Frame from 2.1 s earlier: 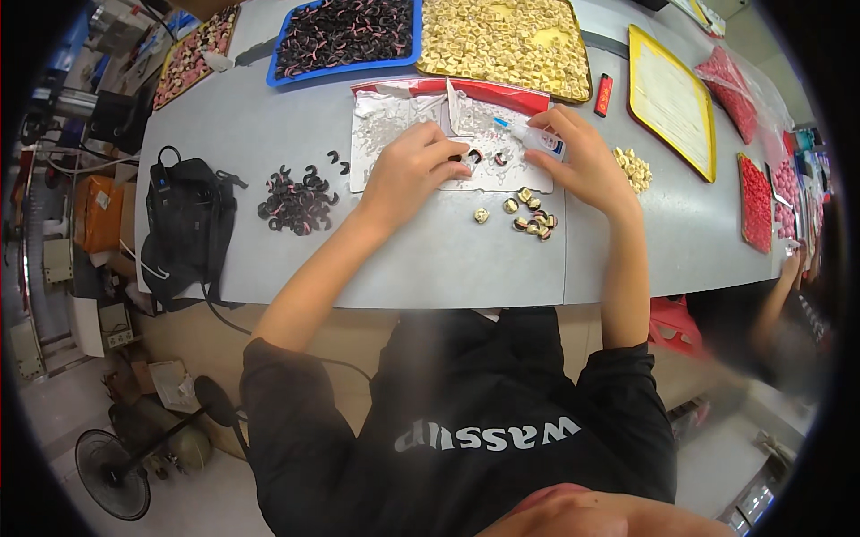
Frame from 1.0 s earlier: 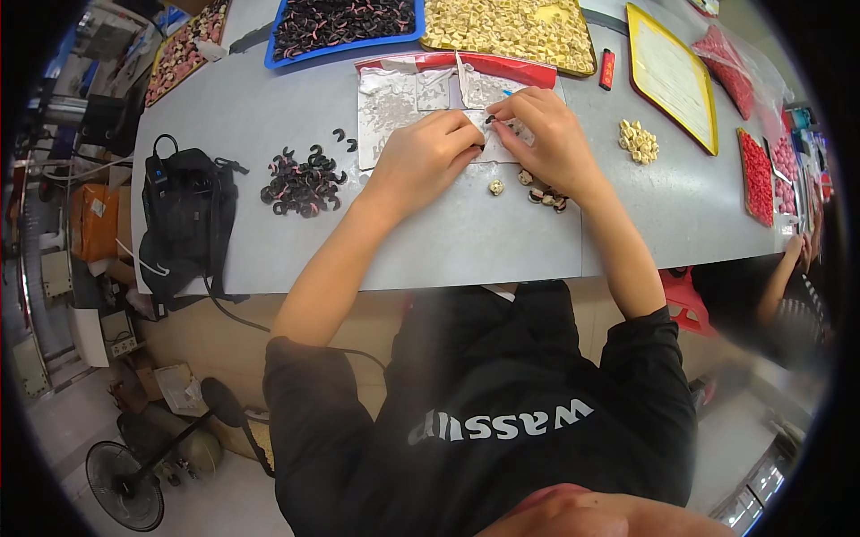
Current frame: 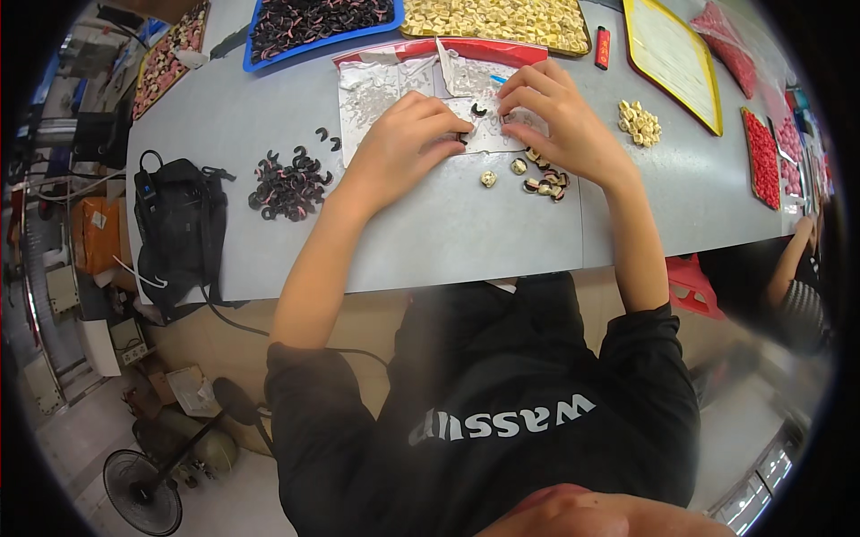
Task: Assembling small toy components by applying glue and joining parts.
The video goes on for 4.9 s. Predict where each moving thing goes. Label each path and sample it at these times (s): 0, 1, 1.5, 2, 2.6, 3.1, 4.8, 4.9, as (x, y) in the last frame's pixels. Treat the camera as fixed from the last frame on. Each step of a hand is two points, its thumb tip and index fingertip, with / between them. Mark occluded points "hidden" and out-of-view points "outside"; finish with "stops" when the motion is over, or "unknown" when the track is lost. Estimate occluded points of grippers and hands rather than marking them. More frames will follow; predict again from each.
glue bottle with blue nozzle: (512, 86) (546, 94) (543, 95) (540, 94) (559, 55) (564, 26) (513, 79) (513, 80)
black C-shaped toy hair piece: (464, 137) (464, 137) (455, 130) (446, 123) (461, 130) hidden (463, 134) (464, 134)
left hand: (459, 152)/(465, 132) (456, 146)/(460, 132) (458, 136)/(455, 130) (433, 126)/(433, 113) (457, 143)/(462, 117) (466, 138)/(474, 122) (460, 144)/(456, 101) (460, 144)/(456, 101)
right hand: (514, 125)/(513, 111) (534, 91)/(544, 78) (538, 89)/(546, 77) (536, 109)/(540, 77) (563, 50)/(563, 52) (582, 15)/(560, 8) (510, 68)/(508, 65) (509, 69)/(508, 66)

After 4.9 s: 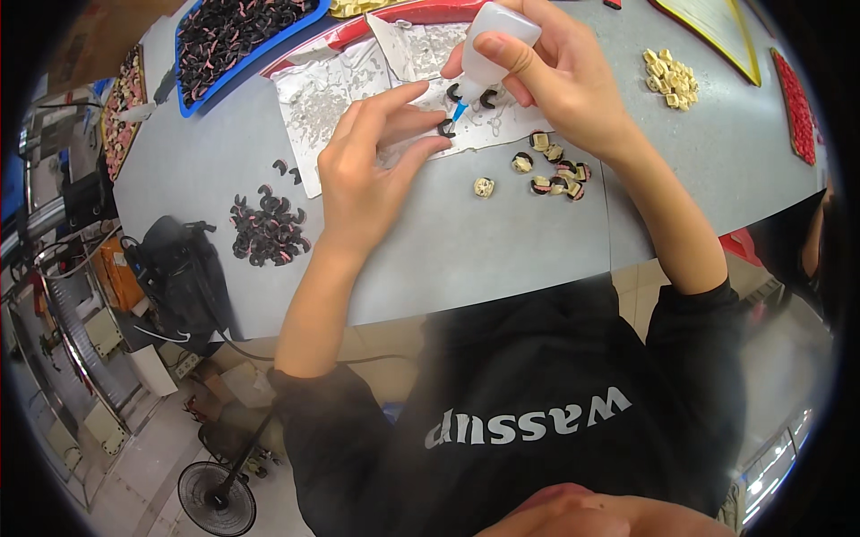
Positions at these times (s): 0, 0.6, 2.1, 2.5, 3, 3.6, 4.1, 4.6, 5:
right hand: (483, 37)/(482, 30) (500, 91)/(486, 52) (497, 67)/(492, 39) (506, 68)/(496, 34) outside/(511, 1) (498, 14)/(506, 11) (500, 7)/(509, 6) stops

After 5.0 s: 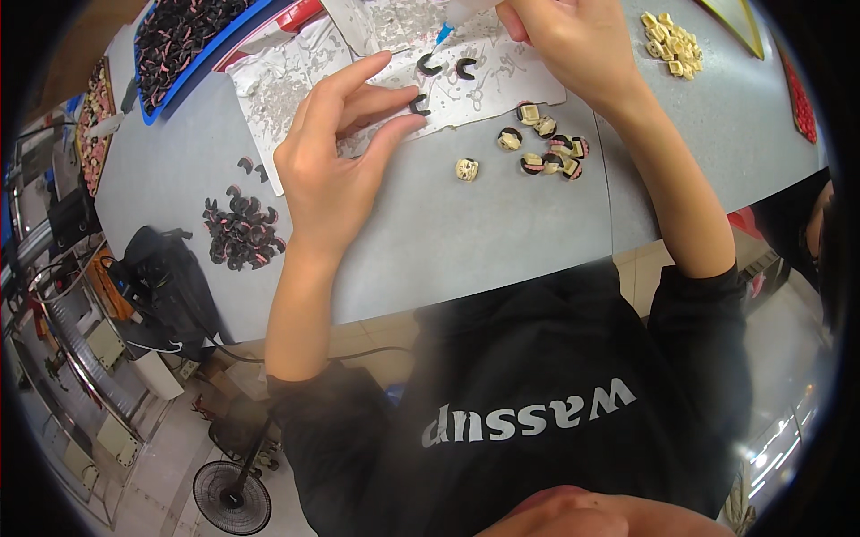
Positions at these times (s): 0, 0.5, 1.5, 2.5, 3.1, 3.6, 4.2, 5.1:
glue bottle with blue nozzle: (469, 7) (501, 8) (494, 20) (490, 24) (529, 23) (556, 24) (568, 44) (568, 44)
black C-shaped toy hair piece: (418, 105) (416, 105) (417, 105) (415, 104) (420, 101) (443, 138) (475, 198) (482, 172)
left hand: (410, 115)/(381, 58) (415, 116)/(384, 59) (416, 115)/(385, 58) (410, 116)/(379, 56) (420, 115)/(383, 48) (439, 149)/(346, 65) (468, 210)/(344, 91) (472, 193)/(379, 46)
right hand: outside outside outside outside outside (571, 58)/(562, 14) (664, 68)/(665, 43) (687, 69)/(689, 53)

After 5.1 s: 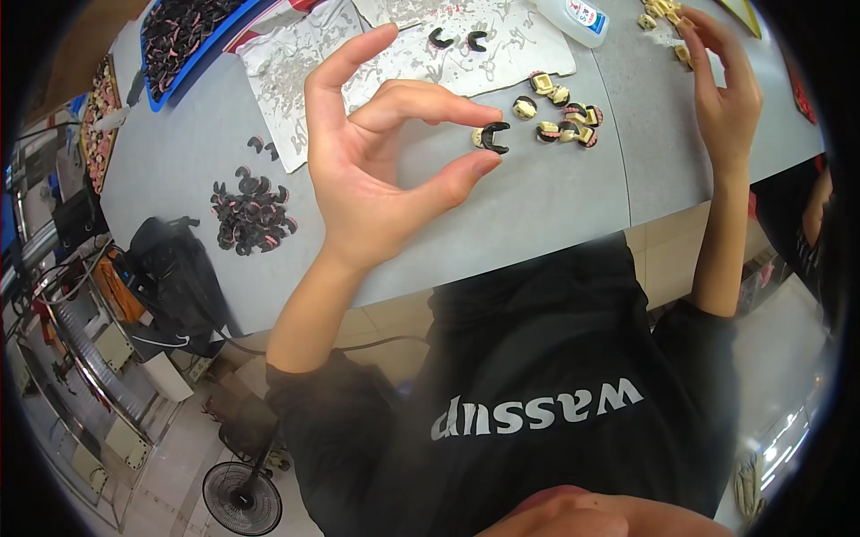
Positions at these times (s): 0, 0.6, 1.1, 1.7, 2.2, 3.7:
black C-shaped toy hair piece: (493, 137) (498, 161) (508, 190) (511, 190) (512, 201) (526, 317)
cream toy head: hidden (560, 147) (530, 172) (526, 189) (523, 200) (533, 320)
left hand: (484, 160)/(386, 20) (490, 175)/(405, 117) (503, 187)/(423, 171) (501, 193)/(438, 160) (505, 205)/(448, 168) (510, 308)/(475, 330)
right hand: (682, 42)/(683, 27) (565, 165)/(559, 128) (539, 184)/(539, 155) (544, 188)/(540, 137) (546, 201)/(545, 144) (547, 369)/(563, 232)

